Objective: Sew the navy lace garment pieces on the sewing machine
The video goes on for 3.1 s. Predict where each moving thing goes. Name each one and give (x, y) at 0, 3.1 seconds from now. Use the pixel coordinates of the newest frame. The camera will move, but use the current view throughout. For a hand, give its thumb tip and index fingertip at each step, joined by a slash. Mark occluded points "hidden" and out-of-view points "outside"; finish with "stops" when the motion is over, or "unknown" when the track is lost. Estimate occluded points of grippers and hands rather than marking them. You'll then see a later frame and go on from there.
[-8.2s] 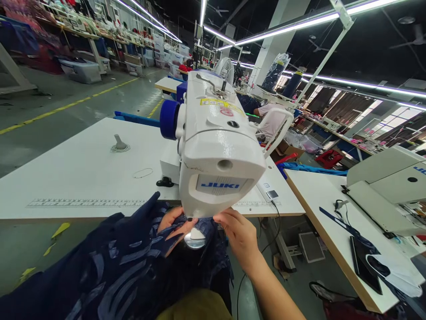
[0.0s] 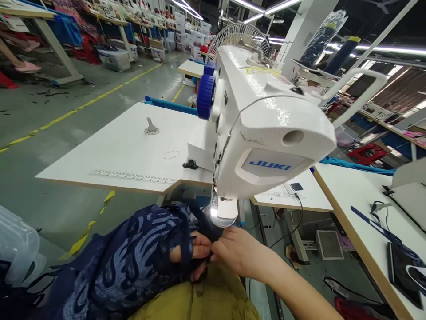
navy lace garment: (140, 258) (176, 224)
right hand: (209, 266)/(216, 254) (237, 202)/(230, 201)

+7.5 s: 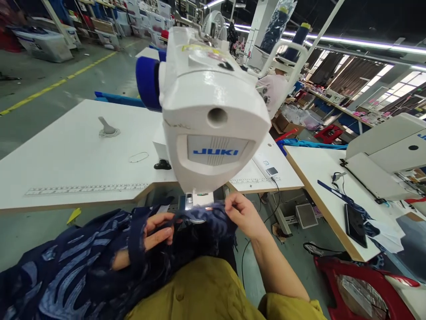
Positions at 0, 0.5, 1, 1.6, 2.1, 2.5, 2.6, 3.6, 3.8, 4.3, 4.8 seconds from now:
navy lace garment: (106, 262) (107, 284) (109, 274) (123, 250) (140, 232) (159, 217) (156, 218) (137, 237) (142, 234) (140, 237) (140, 239)
left hand: (172, 226)/(178, 218) (177, 212)/(181, 220) unknown
right hand: (227, 208)/(227, 209) (228, 226)/(223, 224) (188, 247)/(184, 247) (211, 197)/(211, 191) (229, 161)/(225, 163) (224, 159)/(223, 159) (226, 160)/(223, 159) (231, 161)/(227, 161) (222, 180)/(220, 181) (213, 198)/(205, 196) (211, 197)/(202, 197)

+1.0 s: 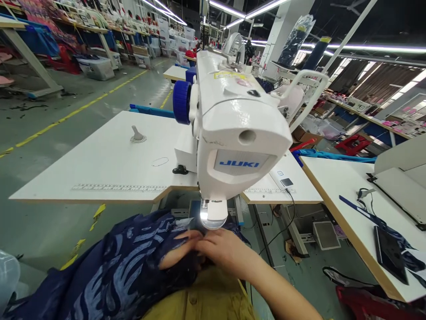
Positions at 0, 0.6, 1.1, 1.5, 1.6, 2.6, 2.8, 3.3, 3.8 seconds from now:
navy lace garment: (133, 267) (147, 246) (160, 231) (177, 219) (174, 220) (158, 236) (162, 233) (161, 236) (161, 238)
right hand: (201, 252)/(198, 251) (225, 203)/(225, 198) (243, 169)/(238, 170) (237, 167)/(236, 167) (239, 168)/(236, 167) (245, 169)/(240, 168) (236, 188)/(233, 188) (227, 204)/(220, 202) (225, 204)/(217, 203)

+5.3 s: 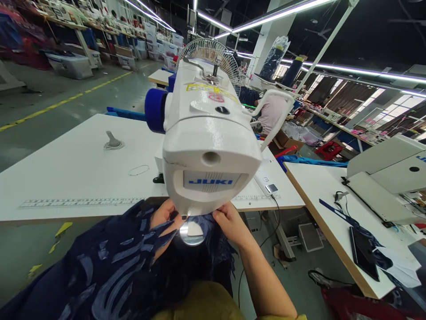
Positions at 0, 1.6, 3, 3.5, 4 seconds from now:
navy lace garment: (130, 262) (102, 294) (91, 308) outside outside
right hand: (213, 213)/(209, 208) (209, 213)/(207, 210) (232, 245)/(228, 246) outside (189, 279)/(192, 276)

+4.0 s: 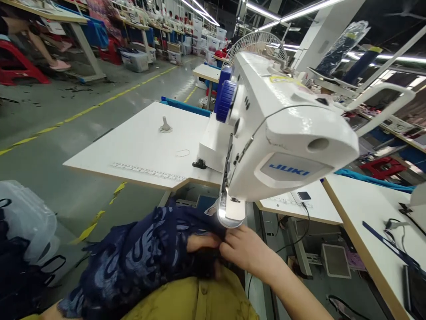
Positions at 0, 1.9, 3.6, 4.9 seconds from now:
navy lace garment: (146, 258) (185, 215) (182, 220) (184, 220)
left hand: (218, 237)/(219, 256) (230, 196)/(226, 194) (231, 198)/(228, 194) (231, 195)/(225, 191)
right hand: (220, 251)/(223, 250) (257, 189)/(252, 192) (248, 210)/(242, 208) unknown

